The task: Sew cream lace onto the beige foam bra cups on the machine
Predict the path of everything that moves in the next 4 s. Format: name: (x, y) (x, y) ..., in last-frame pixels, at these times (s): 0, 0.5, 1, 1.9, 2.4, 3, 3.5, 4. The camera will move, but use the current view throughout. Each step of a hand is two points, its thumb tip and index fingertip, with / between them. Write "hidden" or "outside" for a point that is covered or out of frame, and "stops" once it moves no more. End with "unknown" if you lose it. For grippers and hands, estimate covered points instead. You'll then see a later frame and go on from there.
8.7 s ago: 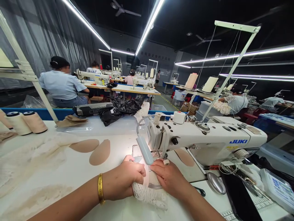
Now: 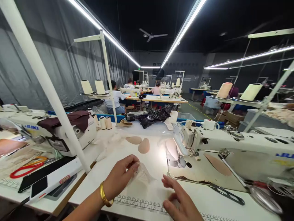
cream lace piece: (142, 174) (156, 193) (157, 181) (160, 185) (156, 186) (164, 173) (171, 167) (172, 164)
beige foam bra cup: (144, 146) (144, 146) (144, 146) (157, 168) (156, 172) (159, 166) (169, 164) (175, 167)
left hand: (141, 162)/(138, 169) (157, 174)/(156, 170) (154, 167)/(149, 171) (156, 158)/(152, 164) (154, 163)/(151, 164) (159, 160)/(154, 158) (162, 165)/(167, 170) (169, 164)/(170, 169)
right hand: (163, 198)/(163, 179) (164, 166)/(161, 175) (171, 161)/(169, 171) (173, 162)/(171, 162) (168, 170)/(167, 159) (174, 158)/(167, 149) (177, 166)/(177, 173) (187, 167)/(180, 169)

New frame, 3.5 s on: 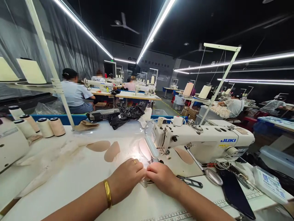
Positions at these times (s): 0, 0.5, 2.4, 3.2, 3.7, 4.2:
beige foam bra cup with cream lace: (145, 149) (145, 149) hidden hidden hidden (136, 199)
cream lace piece: (143, 175) (144, 170) (143, 164) (137, 152) hidden hidden
beige foam bra cup: (142, 171) (148, 169) (148, 165) (144, 154) (143, 152) (143, 149)
left hand: (132, 176)/(138, 181) (141, 171)/(143, 177) (151, 166)/(151, 167) (140, 160)/(145, 162) unknown
right hand: (150, 172)/(149, 180) (160, 170)/(152, 174) (160, 170)/(153, 172) (157, 168)/(152, 168) unknown

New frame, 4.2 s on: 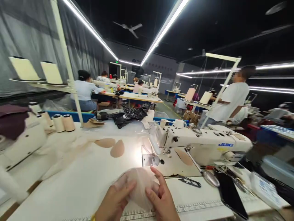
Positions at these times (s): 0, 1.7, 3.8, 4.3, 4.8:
beige foam bra cup with cream lace: (141, 187) (149, 169) (153, 176) (154, 172) (154, 170)
left hand: (135, 178)/(138, 170) (152, 176)/(151, 174) (137, 171)/(144, 172) (141, 168)/(147, 168) unknown
right hand: (150, 183)/(150, 167) (154, 169)/(153, 173) (164, 167)/(160, 172) (165, 161)/(160, 161) (165, 157)/(161, 159)

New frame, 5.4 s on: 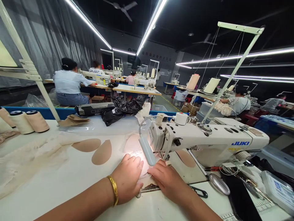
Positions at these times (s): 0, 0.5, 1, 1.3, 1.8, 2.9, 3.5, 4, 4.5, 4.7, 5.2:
beige foam bra cup with cream lace: (143, 169) (152, 172) (149, 173) (149, 172) (149, 172) (141, 166) (140, 164) (140, 151) (140, 151) (140, 151) hidden
beige foam bra cup: (132, 145) (132, 145) (132, 145) (132, 145) (132, 145) (132, 145) (132, 145) (132, 141) (135, 168) (138, 167) (136, 163)
left hand: (140, 184)/(138, 177) (133, 185)/(140, 184) (135, 172)/(145, 176) (135, 170)/(145, 174) (135, 170)/(144, 174) (138, 174)/(145, 171) (144, 179)/(141, 181) (128, 150)/(136, 148) (139, 178)/(140, 180) (143, 169)/(145, 172) (146, 171)/(144, 169)
right hand: (154, 176)/(149, 176) (166, 172)/(164, 180) (157, 173)/(152, 170) (157, 171)/(153, 169) (162, 164)/(157, 163) (161, 167)/(156, 165) (156, 175)/(150, 178) (157, 173)/(152, 173) (157, 171)/(152, 173) (156, 171)/(152, 173) (156, 170)/(151, 171)

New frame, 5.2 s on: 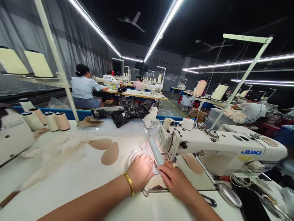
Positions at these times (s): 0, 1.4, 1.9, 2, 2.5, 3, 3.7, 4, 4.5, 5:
black thread snips: (207, 200) (207, 200) (207, 200) (207, 200) (200, 195) (130, 216) (194, 191) stops
cream lace piece: hidden (49, 168) outside outside (104, 206) (121, 202) (141, 192) outside outside (133, 206)
cream lace piece: hidden hidden outside outside outside outside (59, 204) stops
left hand: (153, 172)/(151, 170) (47, 152)/(50, 162) outside/(103, 215) outside (112, 212)/(120, 210) outside/(145, 215) (137, 192)/(135, 191) (132, 203)/(120, 197) (129, 191)/(122, 189) (119, 149)/(119, 148)

